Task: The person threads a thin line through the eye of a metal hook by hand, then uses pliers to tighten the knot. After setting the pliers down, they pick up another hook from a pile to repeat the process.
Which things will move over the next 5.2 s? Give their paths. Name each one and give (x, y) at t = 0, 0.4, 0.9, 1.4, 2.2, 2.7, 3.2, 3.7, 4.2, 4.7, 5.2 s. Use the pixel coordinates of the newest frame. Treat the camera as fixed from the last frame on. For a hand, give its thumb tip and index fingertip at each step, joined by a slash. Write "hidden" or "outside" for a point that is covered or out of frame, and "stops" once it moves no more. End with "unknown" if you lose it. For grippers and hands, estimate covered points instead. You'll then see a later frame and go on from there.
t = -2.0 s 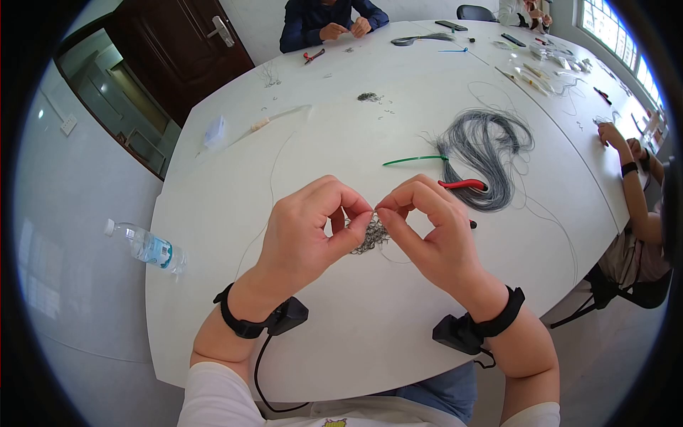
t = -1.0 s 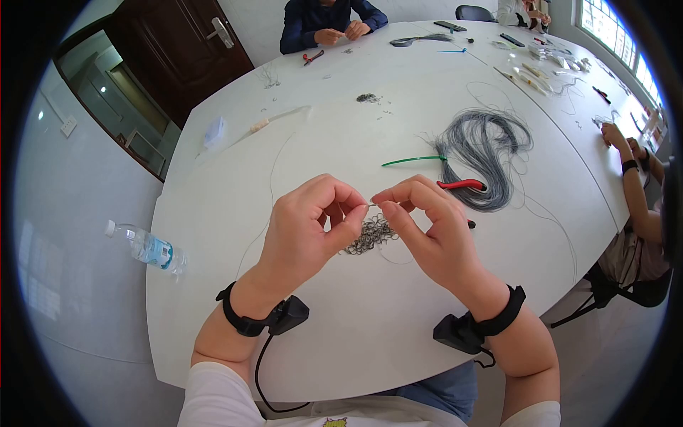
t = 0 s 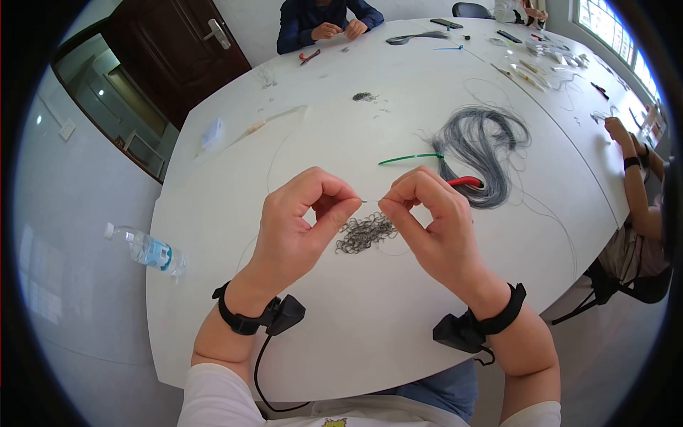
red-handled pliers: (461, 181) (461, 181) (461, 181) (461, 181) (461, 181) (440, 189) (441, 182) (422, 172) (427, 236) (423, 248) (424, 251)
small metal hook: (364, 202) (368, 201) (371, 207) (372, 197) (380, 204) (408, 264) (396, 245) (395, 239) (395, 241) (401, 246) (403, 250)
thin gray line: (391, 254) (397, 259) (406, 265) (407, 266) (410, 266) (405, 241) (408, 232) (411, 246) (403, 209) stops
left hand: (352, 203)/(346, 203) (356, 204)/(354, 201) (359, 209)/(360, 205) (367, 204)/(366, 203) (378, 215)/(377, 212) (402, 273)/(400, 272) (391, 253)/(392, 255) (387, 247)/(389, 249) (390, 250)/(392, 249) (393, 254)/(398, 252) (395, 257)/(399, 256)
right hand: (387, 205)/(396, 206) (379, 209)/(382, 211) (377, 210)/(381, 219) (379, 213)/(386, 209) (389, 205)/(395, 204) (454, 214)/(455, 182) (450, 191)/(444, 174) (441, 158)/(411, 152) (431, 253)/(426, 221) (431, 264)/(426, 229) (433, 265)/(430, 232)

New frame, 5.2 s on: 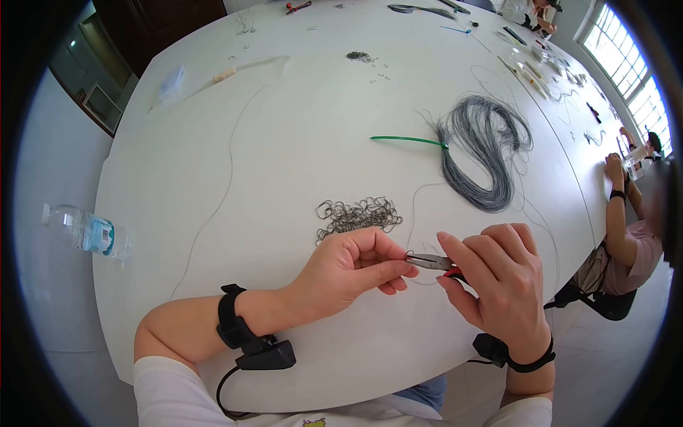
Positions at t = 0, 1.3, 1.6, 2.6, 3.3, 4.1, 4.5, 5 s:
red-handled pliers: (448, 267) (448, 266) (447, 264) (474, 209) stops
left hand: (400, 263)/(403, 260) (403, 263)/(401, 264) (402, 260)/(401, 262) (402, 261)/(400, 259) (402, 267)/(402, 251) (400, 272)/(393, 269) stops
right hand: (445, 278)/(450, 241) (439, 278)/(450, 244) (441, 274)/(451, 242) (434, 260)/(439, 224) (424, 270)/(430, 266) (423, 274)/(427, 271) stops

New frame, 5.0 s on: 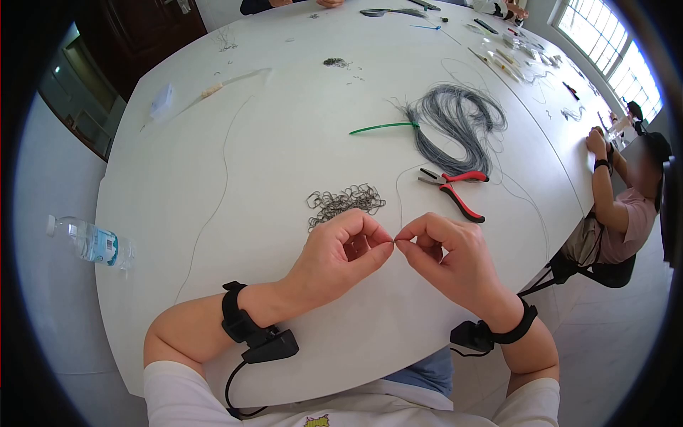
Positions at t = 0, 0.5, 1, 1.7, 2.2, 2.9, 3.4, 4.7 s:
small metal hook: (394, 241) (395, 241) (396, 246) (132, 232) (156, 314) (218, 273) (290, 229) hidden
thin gray line: (397, 189) (397, 188) (397, 190) (262, 183) (228, 195) (237, 165) (263, 178) (217, 183)
left hand: (385, 247)/(380, 245) (386, 246)/(380, 245) (387, 252)/(382, 249) (124, 238)/(126, 246) (152, 317)/(149, 326) (211, 264)/(205, 227) (276, 236)/(271, 228) (213, 313)/(194, 277)
right hand: (405, 247)/(410, 243) (406, 245)/(409, 242) (403, 253)/(408, 251) (500, 166)/(500, 166) (323, 59)/(312, 43) (496, 162)/(491, 153) (475, 190)/(467, 182) (469, 232)/(467, 224)

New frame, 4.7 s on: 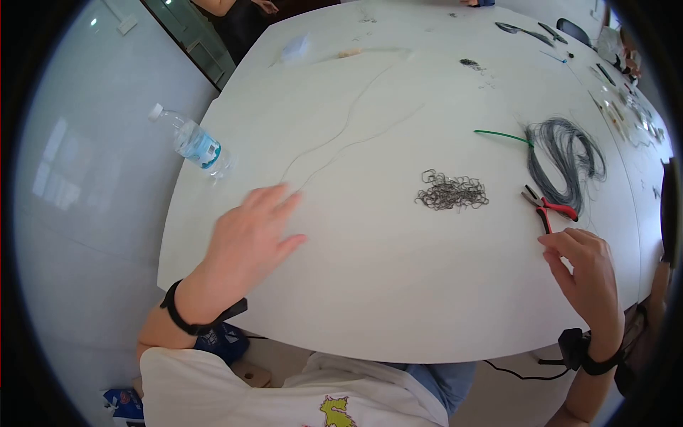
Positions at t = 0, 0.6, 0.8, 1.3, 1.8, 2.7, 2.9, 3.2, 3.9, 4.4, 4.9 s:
thin gray line: hidden hidden hidden hidden hidden (424, 266) (448, 267) (510, 229) (491, 264) (487, 248) (489, 223)
left hand: (294, 240)/(291, 202) (351, 164)/(348, 128) (408, 167)/(411, 134) (527, 165)/(527, 158) (531, 157)/(521, 154) (491, 225)/(485, 220) (498, 239)/(492, 239) (430, 254)/(425, 250) (477, 260)/(472, 255) (471, 232)/(477, 228) (439, 124)/(458, 148)
right hand: (550, 256)/(551, 246) (563, 267)/(565, 258) (569, 264)/(572, 256) (554, 282)/(563, 280) (556, 235)/(566, 227) (516, 241)/(517, 193) (513, 256)/(523, 245) (591, 220)/(594, 220) (503, 278)/(511, 268) (502, 266)/(516, 230) (498, 245)/(505, 256)

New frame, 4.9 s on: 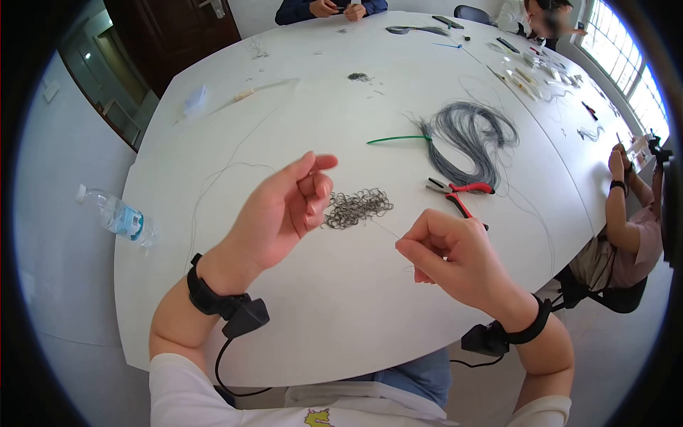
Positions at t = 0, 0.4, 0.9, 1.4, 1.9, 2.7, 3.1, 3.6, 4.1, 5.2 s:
thin gray line: (386, 231) (370, 240) (393, 291) (373, 260) (362, 268) (359, 257) (329, 246) (350, 256) stops
small metal hook: hidden hidden hidden hidden hidden hidden (334, 182) (339, 192) (334, 193) (337, 198)
left hand: (312, 155)/(337, 171) (342, 207)/(363, 211) (357, 232)/(360, 242) (346, 217)/(348, 227) (344, 216)/(350, 217) (313, 180)/(319, 184) (309, 178)/(317, 179) (323, 197)/(329, 200) (329, 200)/(334, 208) (327, 198)/(334, 203)
right hand: (400, 249)/(412, 255) (382, 256)/(390, 265) (380, 225)/(366, 206) (365, 213)/(367, 212) (365, 216)/(377, 214) (367, 187)/(369, 184) (339, 189)/(343, 187) (352, 191)/(347, 189) (342, 198)/(339, 195) (348, 204)/(354, 201)

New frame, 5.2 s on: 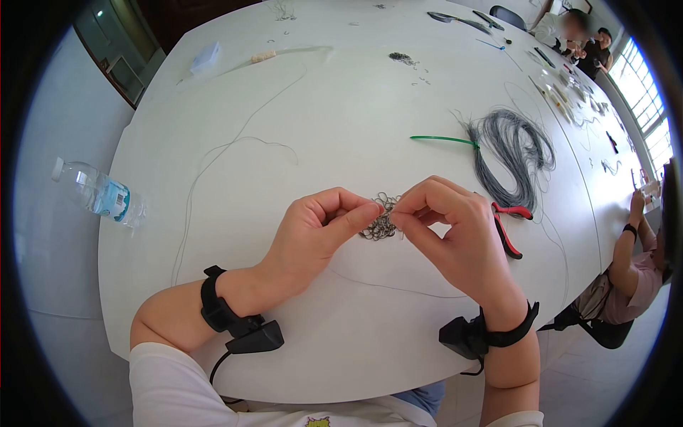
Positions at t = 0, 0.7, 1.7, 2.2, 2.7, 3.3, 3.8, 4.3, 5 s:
thin gray line: (395, 288) (385, 288) (390, 291) (383, 303) (431, 297) (428, 298) (427, 300) (410, 320) (416, 320)
small metal hook: (384, 208) (382, 210) (382, 213) (383, 216) (391, 234) (397, 239) (403, 253) (407, 259) (396, 233)
left hand: (373, 207)/(379, 213) (373, 206)/(381, 213) (370, 213)/(377, 217) (375, 216)/(373, 219) (385, 237)/(380, 239) (385, 236)/(383, 238) (393, 251)/(391, 253) (395, 258)/(393, 254) (387, 241)/(383, 241)
right hand: (398, 218)/(406, 217) (393, 216)/(400, 215) (391, 218)/(403, 219) (395, 218)/(406, 224) (528, 204)/(532, 205) (507, 217)/(509, 223) (503, 215)/(509, 223) (463, 254)/(466, 254) (412, 234)/(409, 227)

